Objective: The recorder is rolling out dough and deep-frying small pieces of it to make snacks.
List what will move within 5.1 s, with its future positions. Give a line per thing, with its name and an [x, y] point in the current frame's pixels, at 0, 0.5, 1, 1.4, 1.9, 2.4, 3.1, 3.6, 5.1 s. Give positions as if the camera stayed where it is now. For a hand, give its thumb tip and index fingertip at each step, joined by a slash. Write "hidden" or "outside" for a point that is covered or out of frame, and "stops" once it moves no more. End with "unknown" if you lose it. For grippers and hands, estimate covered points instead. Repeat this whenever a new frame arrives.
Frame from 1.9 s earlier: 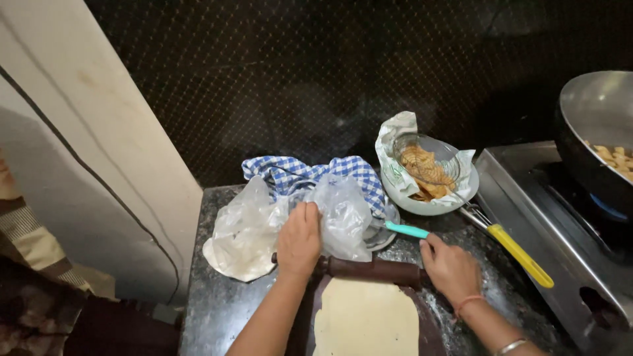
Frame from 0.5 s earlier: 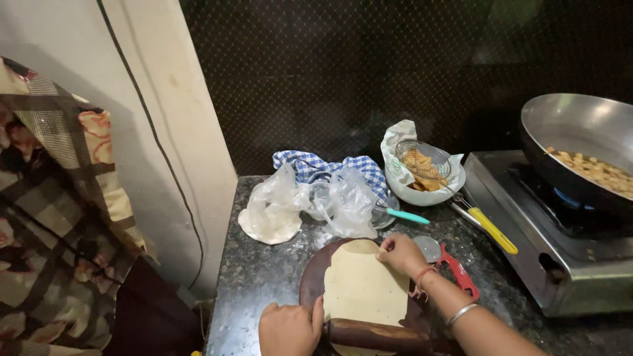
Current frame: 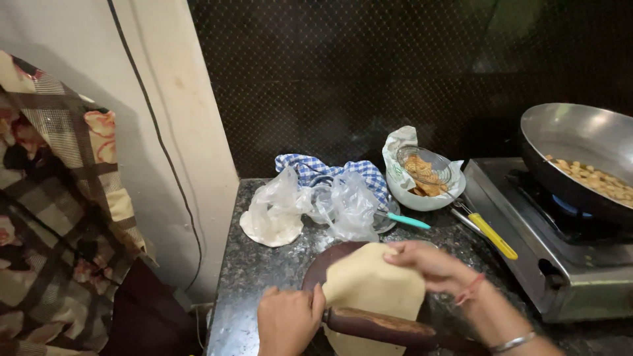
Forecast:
dark wooden rolling pin: [381, 327] [387, 340] [373, 317] [353, 291] [362, 285] [361, 288] [355, 244] [345, 296] [375, 298]
rolled dough sheet: [374, 295] [358, 263] [364, 276] stops
empty clear plastic bag: [351, 206] [351, 206] [351, 206] [302, 226] [336, 150] [360, 146] stops
left hand: [320, 288]/[306, 307] [327, 295]/[313, 315] [315, 284]/[303, 300] [319, 269]/[310, 277] [309, 267]/[298, 279] [305, 266]/[295, 278] [323, 203]/[316, 212] [294, 275]/[286, 271] [324, 270]/[318, 267]
right hand: [382, 255]/[369, 254] [401, 274]/[390, 282] [410, 292]/[406, 287] [303, 244]/[310, 201] [349, 152]/[355, 133] [337, 213]/[337, 199] [405, 231]/[411, 226] [400, 293]/[405, 284] [433, 300]/[435, 285]

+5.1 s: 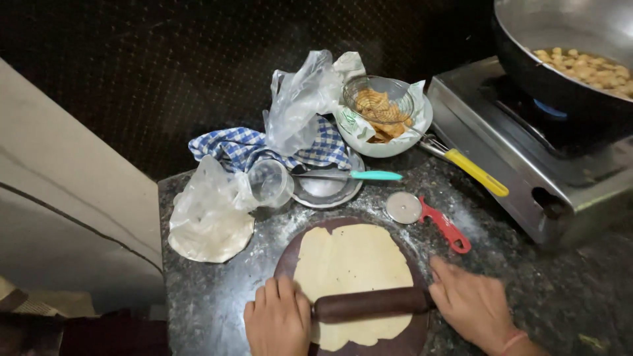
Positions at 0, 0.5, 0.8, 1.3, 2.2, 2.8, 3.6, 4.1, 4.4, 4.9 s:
dark wooden rolling pin: [370, 305] [377, 347] [380, 284] [377, 246] [374, 348] [314, 264] [351, 326] [328, 236] [331, 247] [353, 319]
left hand: [299, 292]/[290, 291] [298, 344]/[292, 344] [310, 252]/[300, 252] [317, 209]/[302, 202] outside/[287, 348] [241, 236]/[235, 247] [278, 326]/[272, 346] [268, 198]/[259, 204] [270, 220]/[262, 215] [282, 321]/[274, 324]
right hand: [436, 280]/[434, 260] [447, 317]/[449, 301] [442, 239]/[445, 238] [427, 207]/[433, 204] [428, 297]/[435, 292] [351, 196]/[357, 191] [402, 281]/[403, 272] [376, 196]/[374, 191] [379, 210]/[380, 204] [415, 297]/[419, 291]

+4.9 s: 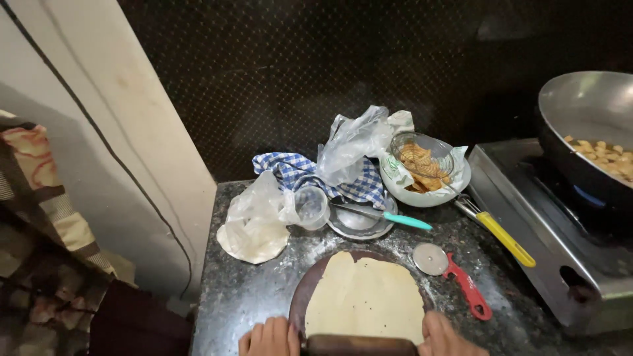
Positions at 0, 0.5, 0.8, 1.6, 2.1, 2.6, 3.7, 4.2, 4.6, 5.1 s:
dark wooden rolling pin: [361, 346] [392, 327] [377, 268] [390, 312] outside [363, 301] [382, 340] hidden hidden hidden
wire skimmer with yellow handle: [468, 206] [468, 206] [468, 206] [468, 206] [468, 206] [468, 206] [468, 206] [445, 199] [509, 130] outside
left hand: [292, 330]/[284, 331] [317, 315]/[308, 312] [316, 225]/[308, 227] [317, 287]/[307, 284] [318, 344]/[313, 346] [288, 262]/[278, 264] unknown
right hand: [428, 339]/[433, 334] [448, 299]/[447, 287] [428, 225]/[432, 224] [445, 289]/[447, 280] [459, 344]/[458, 330] [414, 258]/[417, 253] [429, 312]/[432, 296] [472, 216]/[472, 206] [565, 147]/[553, 136] outside

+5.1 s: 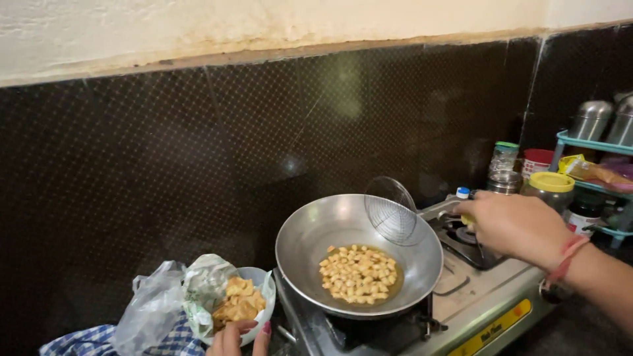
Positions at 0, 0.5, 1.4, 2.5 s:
wire skimmer with yellow handle: [442, 215] [420, 250] [449, 219] [460, 239]
left hand: [263, 329]/[249, 329] [254, 334]/[238, 337] [241, 344]/[229, 353] [237, 355]/outside
right hand: [475, 230]/[455, 211] [458, 261]/[436, 243] [502, 214]/[484, 212] [529, 239]/[488, 231]

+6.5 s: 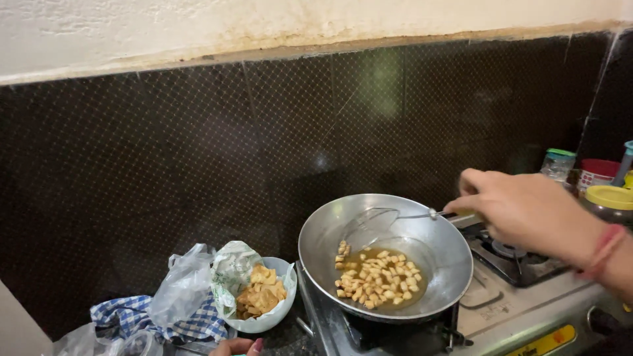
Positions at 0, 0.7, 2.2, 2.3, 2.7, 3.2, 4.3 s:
wire skimmer with yellow handle: [433, 214] [454, 221] hidden [477, 215] [481, 221] [481, 211] [463, 220]
left hand: [257, 339]/[243, 346] [255, 332]/[245, 340] [264, 321]/[254, 321] [263, 323]/[253, 324] [264, 318]/[253, 320] [275, 261]/[261, 261] [354, 181]/[339, 158]
right hand: [494, 217]/[450, 210] [510, 219]/[464, 216] unknown

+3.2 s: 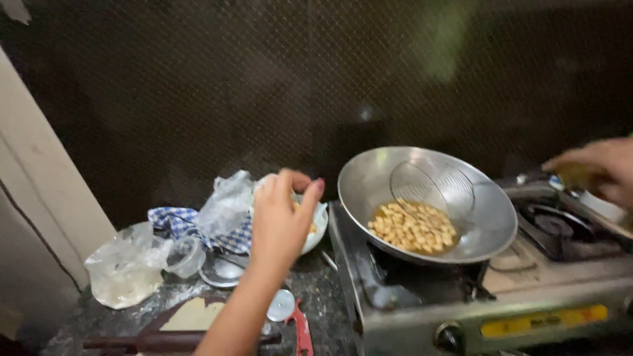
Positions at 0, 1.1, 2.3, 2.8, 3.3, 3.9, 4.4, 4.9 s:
wire skimmer with yellow handle: [520, 180] [501, 181] [510, 175] [531, 151] [466, 194] [513, 175] [488, 176] [509, 175]
left hand: [319, 184]/[305, 184] [402, 119]/[388, 100] [342, 125]/[347, 125] [337, 135]/[343, 135] [338, 138]/[343, 140] [339, 142]/[344, 144] [338, 143]/[343, 147] [334, 143]/[338, 148]
right hand: [591, 191]/[549, 171] [539, 159]/[541, 162] [561, 164]/[535, 162] [576, 141]/[571, 148] [502, 186]/[495, 184] [564, 162]/[551, 147] [536, 170]/[516, 157] [558, 153]/[562, 157]

